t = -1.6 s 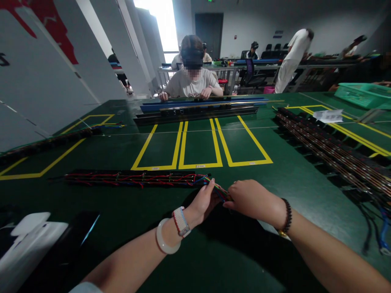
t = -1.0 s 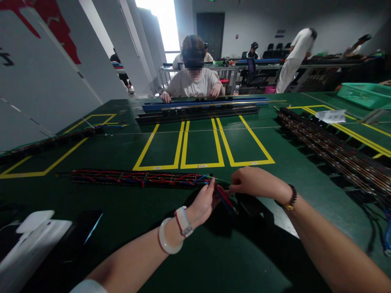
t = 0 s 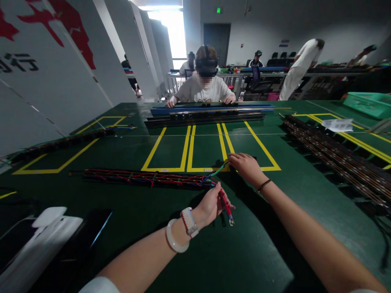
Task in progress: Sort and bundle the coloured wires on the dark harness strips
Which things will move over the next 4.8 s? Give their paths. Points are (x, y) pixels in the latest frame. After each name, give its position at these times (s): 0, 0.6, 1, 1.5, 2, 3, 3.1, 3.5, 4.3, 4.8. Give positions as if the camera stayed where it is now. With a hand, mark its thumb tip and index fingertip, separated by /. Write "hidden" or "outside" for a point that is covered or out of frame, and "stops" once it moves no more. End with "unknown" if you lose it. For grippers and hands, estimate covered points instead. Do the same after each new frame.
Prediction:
dark harness strip with red wires and black connector: (151, 178) (152, 178) (151, 180) (150, 180) (151, 179) (158, 179) (159, 179) (159, 178) (154, 178) (151, 178)
left hand: (220, 183)/(224, 192) (221, 182)/(224, 190) (224, 190)/(228, 190) (228, 188)/(229, 194) (225, 189)/(227, 193) (225, 201)/(209, 206) (226, 201)/(212, 208) (216, 196)/(213, 212) (219, 182)/(232, 192) (224, 189)/(224, 200)
right hand: (230, 163)/(230, 162) (238, 204)/(225, 200) (238, 193)/(227, 189) (199, 173)/(196, 171) (218, 180)/(216, 173) (231, 175)/(226, 171) (231, 176)/(225, 171) (234, 176)/(224, 169) (227, 189)/(216, 177) (231, 187)/(232, 184)

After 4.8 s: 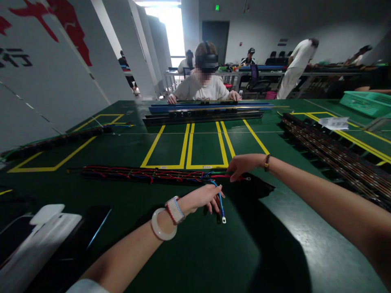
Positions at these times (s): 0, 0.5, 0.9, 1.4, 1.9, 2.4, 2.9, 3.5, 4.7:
left hand: (224, 185)/(224, 197) (224, 180)/(228, 189) (225, 177)/(233, 184) (226, 179)/(227, 183) (228, 179)/(226, 185) (226, 181)/(227, 184) (225, 182)/(229, 186) stops
right hand: (230, 183)/(231, 181) (227, 186)/(233, 189) (228, 184)/(228, 185) (225, 188)/(223, 183) (230, 193)/(237, 198) (230, 190)/(240, 199) (234, 178)/(242, 182) (222, 158)/(226, 159) (238, 189)/(245, 196)

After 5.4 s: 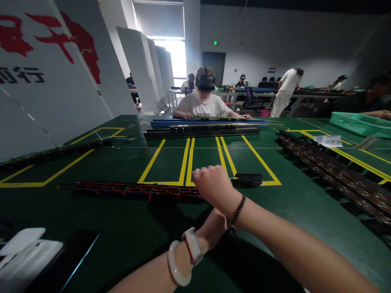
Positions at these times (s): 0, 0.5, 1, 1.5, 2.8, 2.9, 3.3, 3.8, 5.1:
dark harness strip with red wires and black connector: (147, 192) (146, 192) (151, 191) (154, 190) (154, 191) (155, 191) (153, 192) stops
right hand: (199, 178)/(200, 182) (207, 179)/(217, 187) (229, 187)/(227, 187) (233, 181)/(228, 176) (231, 178)/(229, 179) (231, 177)/(227, 178) (224, 202)/(219, 178) (226, 194)/(234, 197) (232, 205)/(227, 202)

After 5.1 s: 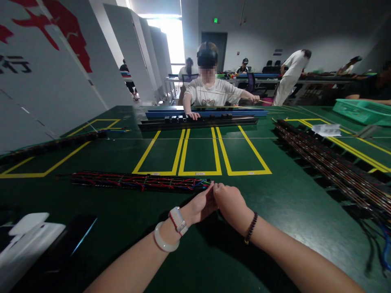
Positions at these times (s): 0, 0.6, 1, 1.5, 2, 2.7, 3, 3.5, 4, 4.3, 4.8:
left hand: (214, 183)/(220, 190) (216, 186)/(222, 190) (215, 186)/(222, 192) (214, 186)/(218, 196) (213, 185)/(220, 195) (213, 186)/(220, 195) (215, 190)/(219, 194) (220, 190)/(226, 194) (216, 190)/(220, 195) (216, 190)/(219, 197) (215, 198)/(207, 207)
right hand: (219, 193)/(216, 190) (225, 192)/(233, 193) (230, 182)/(231, 184) (225, 166)/(219, 164) (226, 168)/(219, 165) (230, 202)/(219, 197) (224, 191)/(216, 185) (185, 171)/(184, 172) (229, 174)/(225, 169) stops

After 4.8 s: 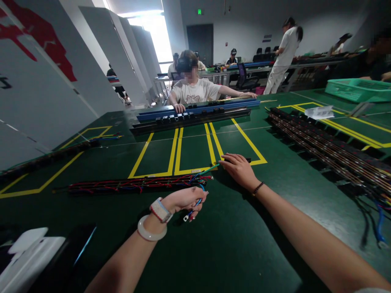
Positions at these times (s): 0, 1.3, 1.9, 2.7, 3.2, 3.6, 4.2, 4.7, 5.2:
dark harness strip with red wires and black connector: (138, 185) (138, 186) (145, 185) (176, 149) (178, 141) stops
dark harness strip with copper lines and yellow leads: hidden hidden hidden hidden hidden hidden (326, 154) (326, 156) (313, 142)
left hand: (210, 193)/(203, 203) (214, 208)/(218, 208) (217, 218)/(221, 229) (216, 213)/(223, 226) (215, 212)/(223, 226) (216, 211)/(223, 224) (216, 208)/(223, 221) stops
right hand: (225, 167)/(219, 163) (194, 188)/(191, 171) (208, 178)/(211, 173) (224, 143)/(229, 142) (226, 139)/(227, 139) (228, 137)/(228, 132) (307, 152)/(317, 150) (313, 157)/(327, 159) (306, 149)/(321, 144)

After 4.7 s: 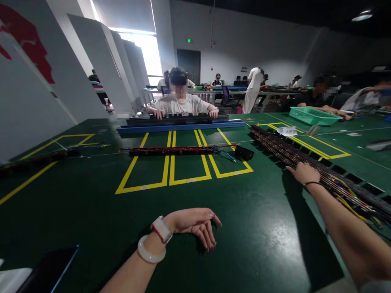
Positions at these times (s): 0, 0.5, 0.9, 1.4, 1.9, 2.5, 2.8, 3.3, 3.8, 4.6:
dark harness strip with copper lines and yellow leads: (296, 165) (286, 154) (190, 177) (149, 194) (150, 193) (147, 194) (147, 195) (142, 193) (138, 194) (135, 195)
left hand: (215, 213)/(221, 227) (214, 213)/(222, 227) (214, 218)/(220, 230) (214, 224)/(220, 241) (215, 221)/(220, 233) (214, 219)/(221, 230) (214, 214)/(221, 225) (207, 192)/(218, 198) (201, 191)/(207, 191) (200, 191)/(204, 195)
right hand: (287, 166)/(297, 168) (282, 159)/(292, 156) (204, 182)/(210, 175) (164, 201)/(167, 184) (211, 193)/(214, 188) (204, 196)/(208, 200) (204, 196)/(202, 201) (204, 188)/(204, 195) (199, 194)/(196, 192) (208, 199)/(215, 200)

